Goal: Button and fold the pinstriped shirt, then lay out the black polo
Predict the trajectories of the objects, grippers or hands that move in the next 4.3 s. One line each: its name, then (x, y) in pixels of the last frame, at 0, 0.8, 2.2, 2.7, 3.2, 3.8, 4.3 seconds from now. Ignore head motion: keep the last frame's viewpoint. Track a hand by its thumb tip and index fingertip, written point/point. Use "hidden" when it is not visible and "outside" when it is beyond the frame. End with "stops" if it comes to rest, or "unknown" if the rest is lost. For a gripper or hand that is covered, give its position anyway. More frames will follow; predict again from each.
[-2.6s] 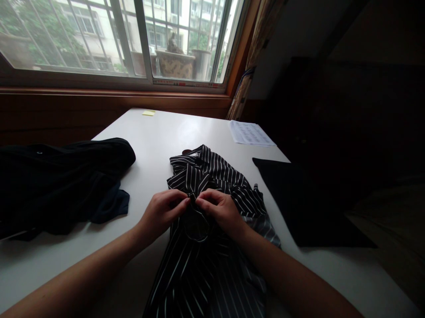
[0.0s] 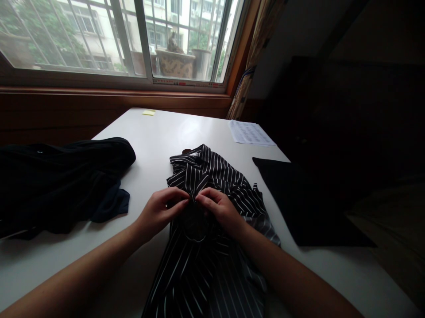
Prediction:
black pinstriped shirt: (203, 231) (202, 232) (202, 231) (190, 226) (184, 223) (185, 224) (176, 235)
left hand: (189, 202)/(189, 201) (185, 199)/(189, 197) (150, 168)/(139, 166) unknown
right hand: (198, 198)/(198, 201) (200, 197)/(199, 201) (208, 193)/(204, 194) (230, 178)/(226, 176) (244, 172)/(244, 168) (228, 179)/(223, 166) (191, 234)/(174, 230)

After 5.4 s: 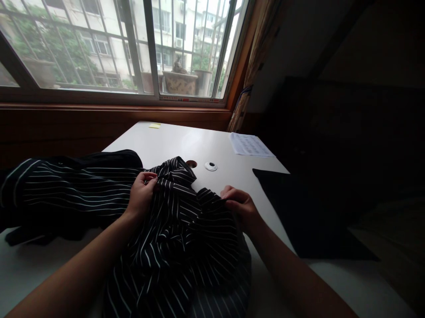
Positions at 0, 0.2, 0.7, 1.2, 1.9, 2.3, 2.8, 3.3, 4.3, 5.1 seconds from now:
black pinstriped shirt: (178, 238) (177, 239) (170, 240) (169, 241) (178, 241) (179, 241) (179, 247) (178, 245) (179, 250) (177, 246)
left hand: (160, 177)/(157, 175) (158, 177)/(154, 175) (151, 175)/(147, 173) (150, 176)/(148, 173) (139, 173)/(136, 171) (140, 171)/(138, 169) (191, 216)/(206, 206) (192, 214)/(196, 215) (182, 226)/(194, 227) (190, 224)/(196, 224)
right hand: (226, 201)/(226, 200) (235, 190)/(237, 190) (254, 224)/(242, 235) (220, 243)/(212, 231) (268, 184)/(264, 196) (258, 178)/(260, 191) (230, 228)/(232, 234) (214, 216)/(216, 217) (206, 211)/(204, 209) (206, 206)/(207, 208)

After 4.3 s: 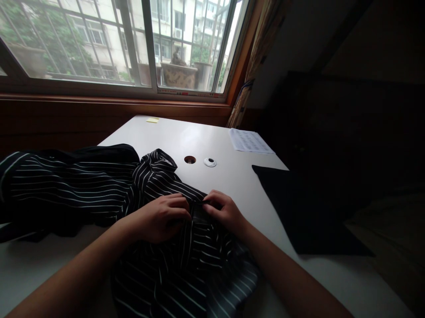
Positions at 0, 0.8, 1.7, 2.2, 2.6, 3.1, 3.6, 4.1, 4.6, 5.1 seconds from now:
left hand: (180, 222)/(192, 224) (188, 220)/(194, 220) (192, 216)/(185, 222) (192, 217)/(184, 223) (192, 218)/(185, 225) (192, 224)/(186, 229) (193, 223)/(188, 226) (192, 217)/(193, 215) (193, 213)/(191, 215) (193, 212)/(190, 214)
right hand: (204, 207)/(203, 205) (205, 202)/(206, 204) (201, 211)/(201, 214) (201, 212)/(200, 216) (199, 213)/(197, 216) (199, 221)/(197, 220) (200, 221)/(201, 223) (198, 215)/(199, 216) stops

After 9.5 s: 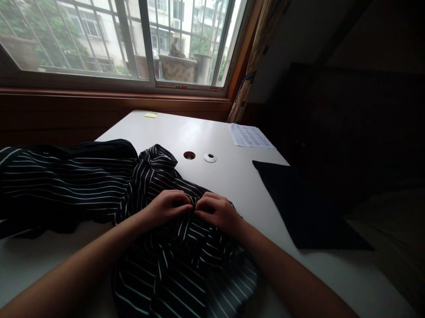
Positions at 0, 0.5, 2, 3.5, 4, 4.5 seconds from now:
black pinstriped shirt: (177, 237) (177, 237) (177, 238) (176, 235) (176, 237) (188, 224)
left hand: (192, 207)/(192, 209) (191, 203)/(189, 205) (191, 205)/(189, 207) (181, 189)/(187, 186) (183, 206)/(195, 196) (176, 204)/(188, 200)
right hand: (197, 214)/(197, 212) (200, 208)/(200, 206) (198, 211)/(201, 210) (217, 186)/(218, 184) (205, 198)/(201, 194) (317, 153)/(318, 146)

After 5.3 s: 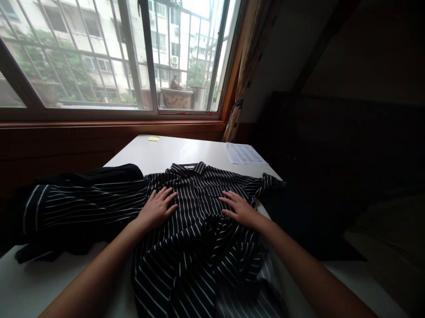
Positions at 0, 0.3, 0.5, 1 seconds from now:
black pinstriped shirt: (194, 230) (194, 223) (193, 216) (191, 202)
left hand: (177, 206)/(178, 194) (177, 196)/(177, 185) (177, 189)/(178, 179) unknown
right hand: (223, 212)/(219, 199) (219, 203)/(216, 192) (218, 197)/(215, 187) (213, 184)/(212, 176)

